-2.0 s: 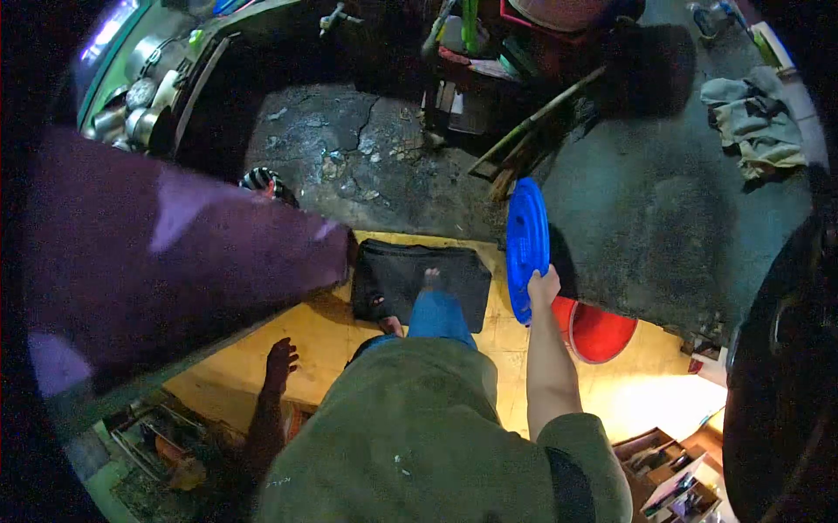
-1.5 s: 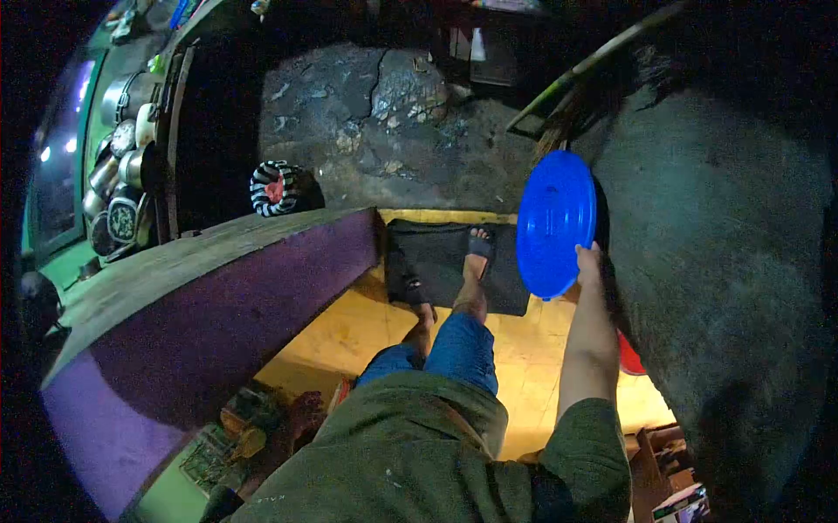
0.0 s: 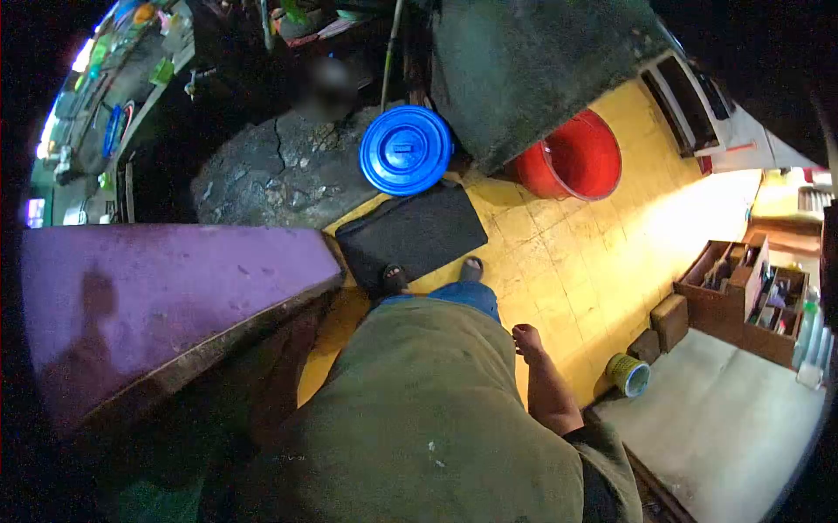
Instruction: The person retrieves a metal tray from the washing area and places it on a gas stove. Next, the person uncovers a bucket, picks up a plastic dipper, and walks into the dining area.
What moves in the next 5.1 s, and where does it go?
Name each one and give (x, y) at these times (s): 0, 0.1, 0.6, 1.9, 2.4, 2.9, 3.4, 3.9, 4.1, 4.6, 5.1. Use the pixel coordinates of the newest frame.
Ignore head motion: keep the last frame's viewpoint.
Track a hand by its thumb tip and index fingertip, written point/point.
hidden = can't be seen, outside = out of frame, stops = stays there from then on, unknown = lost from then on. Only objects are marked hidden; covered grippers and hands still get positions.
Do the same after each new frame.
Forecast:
left hand: (315, 313)/(322, 315) (323, 310)/(329, 313) (446, 307)/(444, 308) (650, 200)/(645, 200) unknown
right hand: (513, 325)/(511, 327) (515, 327)/(513, 328) (598, 340)/(596, 337) (731, 268)/(728, 268) unknown

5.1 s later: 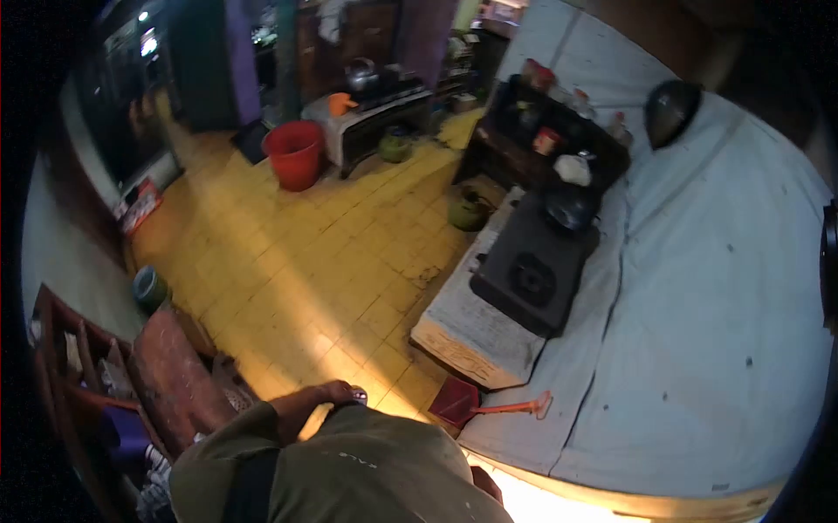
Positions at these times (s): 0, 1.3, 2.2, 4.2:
orange plastic dipper: (340, 103) (340, 103) (340, 103) (199, 80)
left hand: (355, 391)/(351, 393) (287, 24)/(290, 22) (304, 2)/(304, 6) (163, 76)/(165, 79)
right hand: (456, 470)/(457, 471) (401, 191)/(398, 194) (366, 121)/(365, 124) (204, 87)/(204, 87)

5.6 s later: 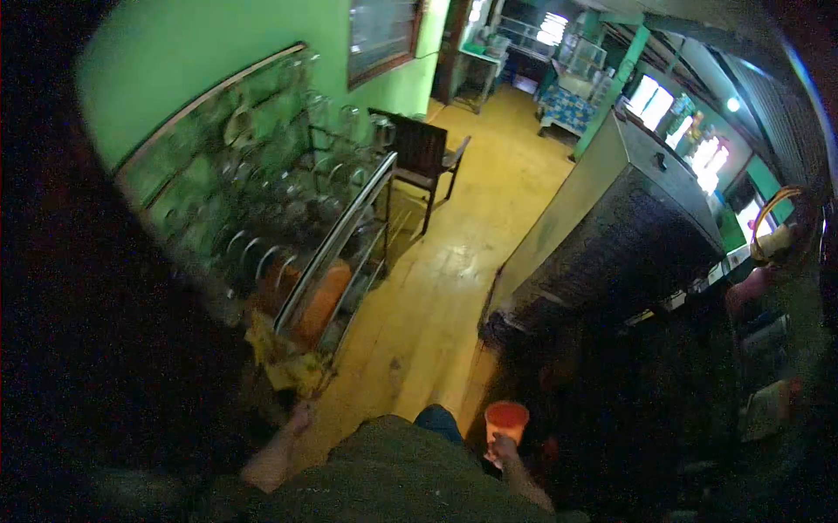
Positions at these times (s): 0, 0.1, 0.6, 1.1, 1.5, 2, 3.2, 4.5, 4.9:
orange plastic dipper: (505, 421) (519, 400) (531, 108) (540, 95) (570, 108) (597, 139) (627, 164) (613, 111) (616, 94)
left hand: (313, 398)/(318, 398) (334, 344)/(334, 347) (406, 242)/(404, 247) (479, 138)/(479, 144) (484, 139)/(483, 143) (507, 140)/(504, 141) (569, 147)/(564, 152) (554, 123)/(553, 127) (562, 114)/(560, 117)
right hand: (498, 433)/(494, 442) (499, 426)/(497, 431) (507, 222)/(506, 226) (527, 175)/(526, 176) (552, 175)/(551, 175) (582, 187)/(582, 188) (620, 203)/(616, 203) (602, 151)/(602, 153) (606, 130)/(605, 130)

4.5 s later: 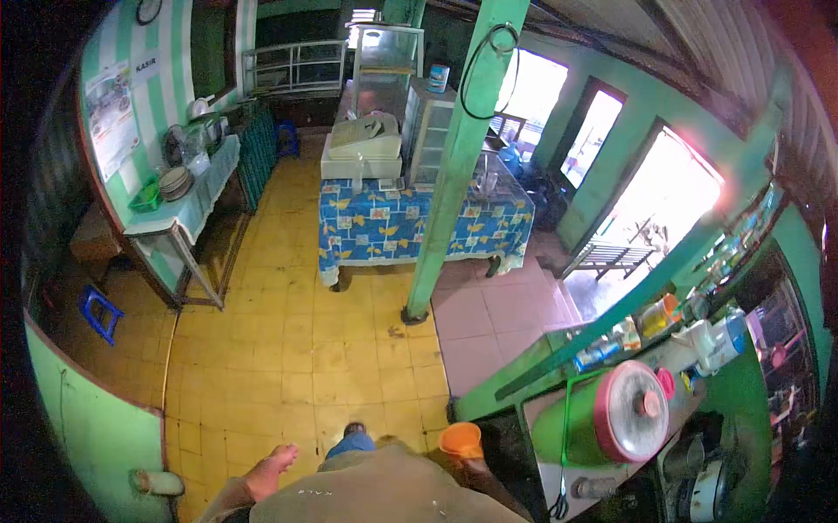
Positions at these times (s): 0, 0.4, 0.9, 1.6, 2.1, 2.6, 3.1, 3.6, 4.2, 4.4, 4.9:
orange plastic dipper: (461, 441) (462, 337) (529, 249) (565, 245) (589, 204) (588, 198) (581, 195) (546, 143) (525, 149) (521, 145) (514, 116)
left hand: (294, 441)/(298, 451) (316, 342)/(316, 355) (413, 246)/(410, 257) (419, 250)/(414, 257) (501, 246)/(501, 245) (538, 207)/(536, 210) (532, 168)/(530, 172) (496, 166)/(495, 169) (464, 133)/(464, 135) (464, 118)/(465, 120) (463, 132)/(462, 135)
right hand: (458, 449)/(457, 450) (458, 355)/(456, 358) (524, 266)/(524, 269) (559, 249)/(558, 253) (588, 212)/(588, 214) (589, 203)/(589, 204) (577, 196)/(578, 198) (547, 148)/(548, 150) (524, 151)/(527, 154) (520, 147)/(520, 150) (513, 119)/(513, 120)

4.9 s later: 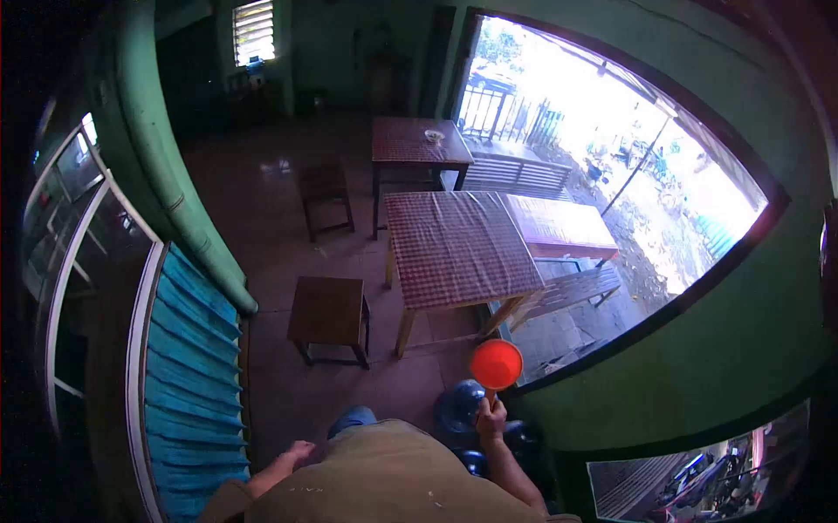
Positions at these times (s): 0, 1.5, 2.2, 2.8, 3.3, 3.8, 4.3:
orange plastic dipper: (495, 366) (508, 233) (501, 236) (503, 231) stops
left hand: (315, 441)/(315, 444) (420, 280)/(410, 275) (423, 287)/(415, 281) stops
right hand: (485, 398)/(485, 403) (512, 253)/(515, 257) (509, 255)/(511, 257) (512, 248)/(511, 254) stops

